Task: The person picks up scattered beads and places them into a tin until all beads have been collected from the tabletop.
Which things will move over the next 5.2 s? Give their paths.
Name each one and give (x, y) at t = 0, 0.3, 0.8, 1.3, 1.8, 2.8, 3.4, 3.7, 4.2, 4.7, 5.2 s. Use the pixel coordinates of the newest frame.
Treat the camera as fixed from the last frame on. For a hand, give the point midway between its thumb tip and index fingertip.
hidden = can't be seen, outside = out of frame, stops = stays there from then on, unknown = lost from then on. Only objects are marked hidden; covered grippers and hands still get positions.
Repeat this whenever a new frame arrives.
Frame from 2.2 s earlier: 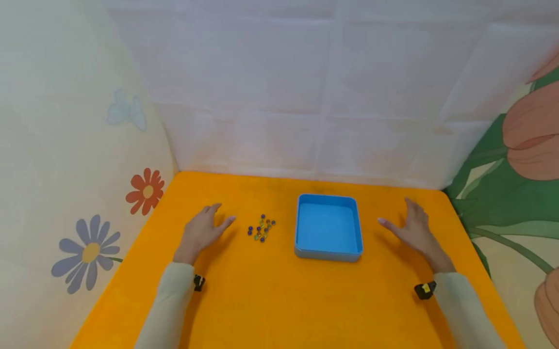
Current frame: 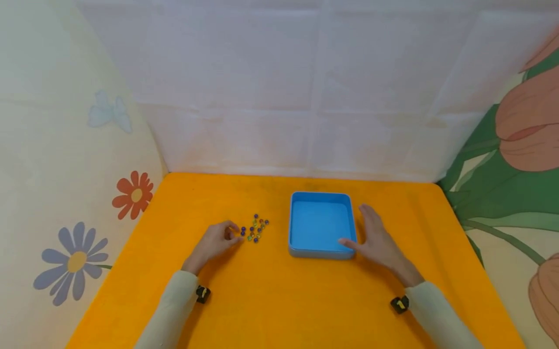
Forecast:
dark blue bead: (243, 234) (243, 234) (243, 234) (243, 234) (243, 234) (242, 233) (242, 233) (242, 232) (242, 230) (242, 226) (249, 224)
left hand: (231, 236) (231, 235) (233, 235) (233, 235) (233, 236) (233, 236) (233, 236) (233, 235) (232, 233) (234, 229) (241, 225)
right hand: (341, 223) (338, 226) (335, 226) (332, 230) stops

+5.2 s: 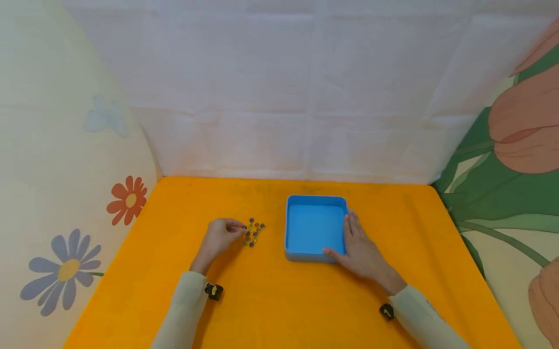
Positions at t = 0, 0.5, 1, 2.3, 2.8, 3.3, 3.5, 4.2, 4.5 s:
dark blue bead: (245, 228) (251, 224) (262, 222) (285, 216) (290, 214) (297, 211) (301, 211) (307, 208) (311, 207)
left hand: (236, 230) (243, 227) (254, 225) (277, 218) (281, 216) (288, 213) (292, 212) (299, 210) (302, 208)

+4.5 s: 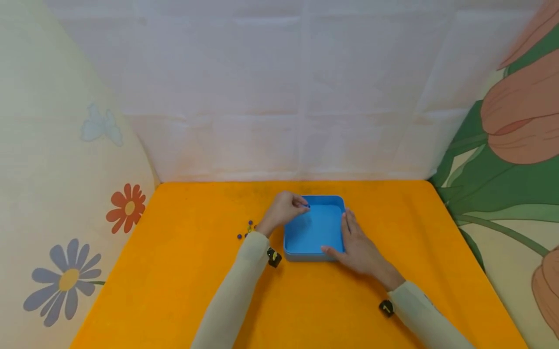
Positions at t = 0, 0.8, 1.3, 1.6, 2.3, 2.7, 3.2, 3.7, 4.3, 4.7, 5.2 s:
dark blue bead: (308, 207) (319, 203) (324, 205) (323, 205) (326, 203) (328, 203) (329, 202) (336, 216) stops
left hand: (300, 208) (310, 206) (312, 207) (315, 206) (316, 204) (318, 204) (319, 203) (318, 203) (312, 206) (297, 207) (277, 208)

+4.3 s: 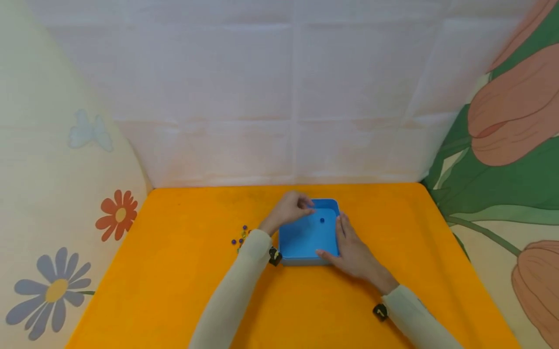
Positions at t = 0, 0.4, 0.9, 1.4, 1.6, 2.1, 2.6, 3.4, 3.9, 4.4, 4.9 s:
left hand: (305, 210) (290, 212) (270, 212) (247, 219) (239, 225) (227, 237) (223, 242) stops

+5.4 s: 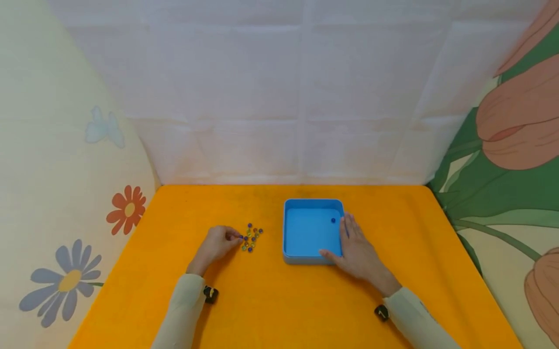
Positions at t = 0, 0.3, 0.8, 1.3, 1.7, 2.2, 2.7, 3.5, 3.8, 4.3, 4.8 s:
dark blue bead: (241, 238) (241, 232) (247, 228) (260, 226) (268, 224) (276, 220) (282, 219) (292, 213) (297, 212) (300, 209) (304, 208)
left hand: (232, 240) (232, 235) (238, 231) (251, 229) (259, 227) (268, 223) (274, 222) (283, 216) (287, 215) (292, 211) (296, 209)

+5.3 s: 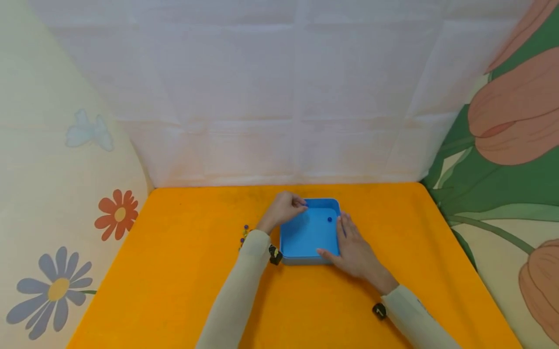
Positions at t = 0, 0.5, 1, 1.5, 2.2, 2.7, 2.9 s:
dark blue bead: (306, 206) (311, 202) (318, 202) (322, 202) (327, 220) stops
left hand: (298, 207) (302, 205) (308, 204) stops

